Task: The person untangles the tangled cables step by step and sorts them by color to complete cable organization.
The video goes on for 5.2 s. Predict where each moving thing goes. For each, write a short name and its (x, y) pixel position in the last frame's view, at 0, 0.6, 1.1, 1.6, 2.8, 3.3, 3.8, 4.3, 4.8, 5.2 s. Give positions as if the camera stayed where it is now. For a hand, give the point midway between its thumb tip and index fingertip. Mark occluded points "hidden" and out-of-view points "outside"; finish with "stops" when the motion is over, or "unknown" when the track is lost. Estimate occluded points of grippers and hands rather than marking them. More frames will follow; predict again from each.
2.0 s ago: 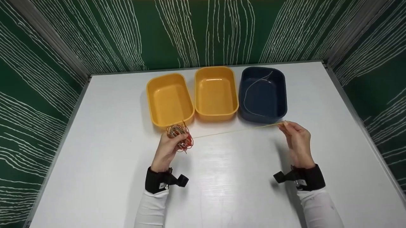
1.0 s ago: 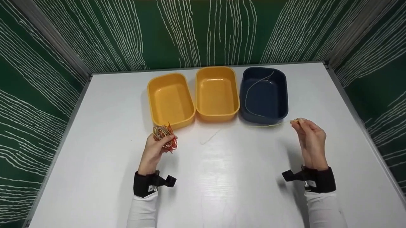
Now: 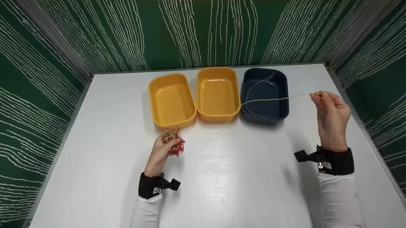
tangled bundle of colored cables: (173, 141) (175, 141) (176, 142) (176, 142) (177, 144) (177, 144) (181, 145) (185, 145) (197, 143) (207, 144)
thin yellow cable: (266, 99) (273, 72) (273, 61) (271, 63) (249, 94) stops
left hand: (187, 135) (189, 136) (189, 137) (190, 137) (190, 139) (191, 139) (195, 140) (200, 140) (211, 139) (222, 140)
right hand: (330, 92) (338, 75) (335, 70) (314, 77) (286, 101) (279, 107) (278, 111) (276, 110) (252, 120) (238, 131)

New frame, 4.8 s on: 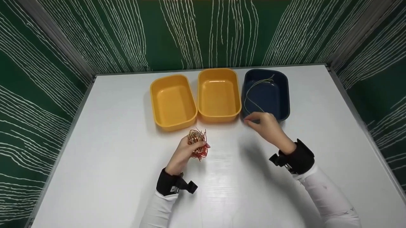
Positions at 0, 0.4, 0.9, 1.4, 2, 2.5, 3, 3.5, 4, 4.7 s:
tangled bundle of colored cables: (198, 144) (208, 144) (213, 146) (214, 146) (206, 145) (202, 144) (204, 145) (201, 144) (198, 143) (189, 140)
thin red cable: hidden hidden (221, 139) (222, 142) (222, 148) (222, 144) (222, 148) (224, 149) (225, 144) (228, 136)
left hand: (212, 140) (223, 141) (228, 143) (228, 143) (220, 142) (217, 141) (219, 143) (216, 142) (213, 140) (206, 137)
right hand: (253, 121) (238, 132) (232, 139) (230, 140) (236, 139) (238, 134) (234, 136) (237, 138) (244, 133) (259, 124)

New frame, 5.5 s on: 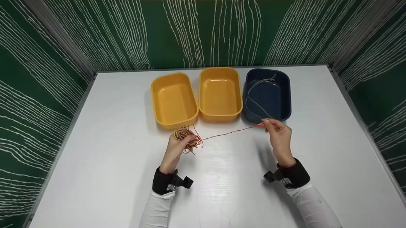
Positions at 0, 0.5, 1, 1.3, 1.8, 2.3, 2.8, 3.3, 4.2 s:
tangled bundle of colored cables: (187, 139) (188, 140) (177, 138) (164, 138) (171, 139) (173, 140) (175, 141) stops
thin red cable: (232, 132) (234, 132) (245, 128) (256, 124) (252, 129) (248, 126) (250, 119) (249, 108) (231, 95)
left hand: (202, 134) (202, 135) (187, 132) (177, 132) (183, 135) (186, 136) (188, 137) stops
right hand: (273, 119) (278, 118) (297, 115) (308, 116) (300, 116) (293, 118) (297, 109) (299, 91) (260, 98)

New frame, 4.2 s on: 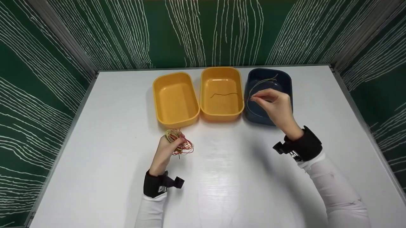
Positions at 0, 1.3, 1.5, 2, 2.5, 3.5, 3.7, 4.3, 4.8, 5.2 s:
tangled bundle of colored cables: (179, 141) (186, 138) (187, 138) (190, 135) (190, 135) (192, 136) (193, 136) (202, 138) (204, 139) (205, 141)
left hand: (192, 137) (199, 134) (200, 133) (202, 131) (203, 131) (205, 132) (206, 132) (215, 135) (217, 135) (219, 137)
right hand: (262, 97) (242, 110) (240, 110) (235, 111) (229, 111) (235, 114) (232, 119) (226, 136) (224, 142) (224, 143)

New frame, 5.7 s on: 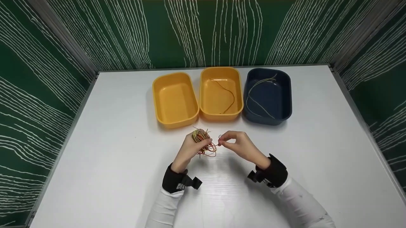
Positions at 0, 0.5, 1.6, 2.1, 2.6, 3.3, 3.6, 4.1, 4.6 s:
tangled bundle of colored cables: (204, 142) (203, 142) (195, 139) (189, 139) (182, 139) (172, 138) (176, 138) (184, 136) (187, 136)
thin red cable: (218, 144) (217, 140) (223, 135) (228, 132) (240, 119) (239, 110) (237, 110) (235, 104) (229, 100)
left hand: (218, 138) (218, 139) (208, 136) (203, 134) unknown
right hand: (227, 141) (231, 137) (250, 127) (260, 122) (277, 117) (281, 116) (278, 115) (270, 110) (260, 102)

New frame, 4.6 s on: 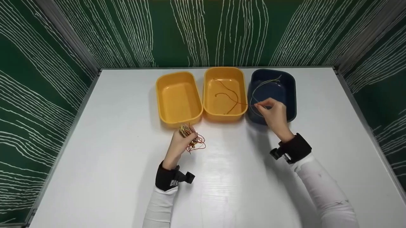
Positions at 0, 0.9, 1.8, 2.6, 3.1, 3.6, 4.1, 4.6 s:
thin red cable: (235, 101) (225, 101) (219, 103) stops
left hand: (204, 132) (206, 133) (205, 133) (207, 133) (208, 130) (211, 132) (213, 133) (216, 134)
right hand: (265, 104) (247, 99) (243, 107) (248, 107) (241, 123) (226, 136) (220, 142) (220, 141)

